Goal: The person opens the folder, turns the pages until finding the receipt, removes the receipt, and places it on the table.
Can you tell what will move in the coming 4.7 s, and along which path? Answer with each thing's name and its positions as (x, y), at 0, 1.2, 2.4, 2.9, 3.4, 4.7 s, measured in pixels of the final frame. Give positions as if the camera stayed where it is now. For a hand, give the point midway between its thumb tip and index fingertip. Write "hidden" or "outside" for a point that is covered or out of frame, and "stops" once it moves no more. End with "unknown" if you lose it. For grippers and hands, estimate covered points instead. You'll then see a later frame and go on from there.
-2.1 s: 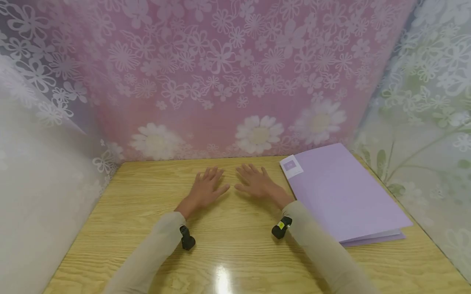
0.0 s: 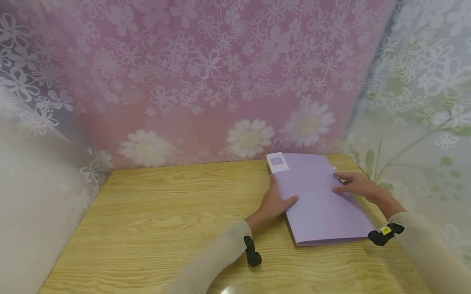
lilac folder: (318, 198) (238, 199) (240, 200) (239, 199) (238, 196) (201, 204)
left hand: (287, 184) (213, 186) (225, 196) (241, 206) (260, 220) (178, 176)
right hand: (337, 181) (271, 188) (277, 197) stops

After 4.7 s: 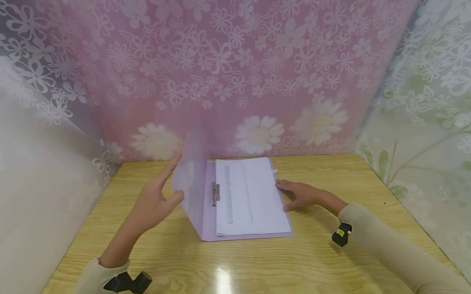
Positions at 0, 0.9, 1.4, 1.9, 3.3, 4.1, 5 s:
left hand: (186, 172) (146, 204) (159, 208) (167, 206) (216, 188) (248, 210) unknown

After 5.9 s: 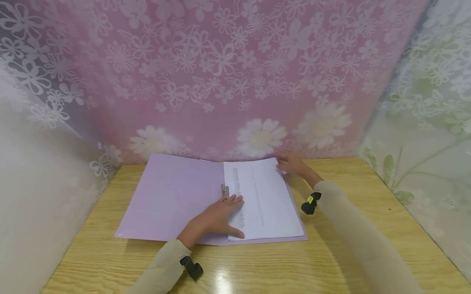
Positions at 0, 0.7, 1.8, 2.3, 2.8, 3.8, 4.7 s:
white printed page: (260, 198) (259, 197) (259, 198) (247, 194) (231, 193) (204, 200) (205, 202)
right hand: (278, 160) (278, 157) (276, 188) (260, 194) (250, 197) (235, 209) (237, 203)

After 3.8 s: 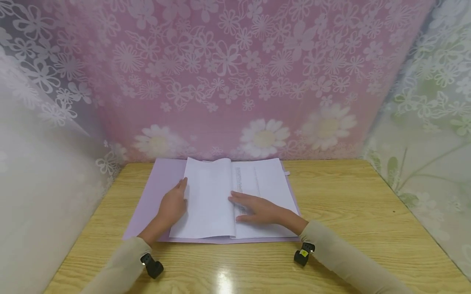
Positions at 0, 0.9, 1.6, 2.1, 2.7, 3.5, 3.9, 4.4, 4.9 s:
white printed page: (264, 198) (264, 198) (264, 198) (264, 198) (266, 198) (262, 196) (260, 196) (253, 199) (241, 195)
left hand: (191, 188) (208, 202) (208, 202) (208, 202) (209, 203) (208, 202) (210, 200) (212, 200) (216, 194)
right hand: (238, 208) (240, 203) (280, 158) (280, 162) (280, 162) (283, 160) (285, 172) (276, 186) (258, 197)

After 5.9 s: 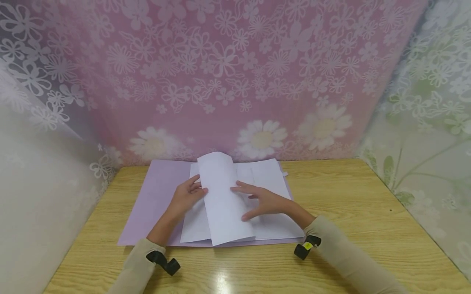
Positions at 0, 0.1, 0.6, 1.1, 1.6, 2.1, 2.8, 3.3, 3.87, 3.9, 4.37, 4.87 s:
white printed page: (223, 198) (220, 198) (207, 199) (205, 202) stops
left hand: (209, 181) (206, 181) (194, 181) (191, 190) (192, 193) (197, 192) (200, 195) unknown
right hand: (242, 203) (240, 203) (231, 205) (234, 198) (246, 186) (264, 167) (277, 160) (275, 163) (276, 163) (276, 163) (276, 160) (280, 166)

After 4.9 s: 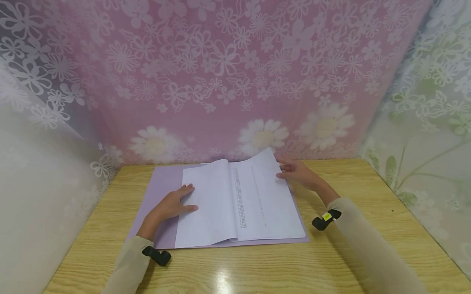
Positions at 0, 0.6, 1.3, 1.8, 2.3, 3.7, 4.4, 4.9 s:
white printed page: (263, 198) (261, 198) (249, 195) (236, 200) (230, 202) (208, 203) stops
right hand: (281, 166) (278, 178) (260, 192) (253, 197) (244, 197) (234, 202) (273, 162) (277, 163)

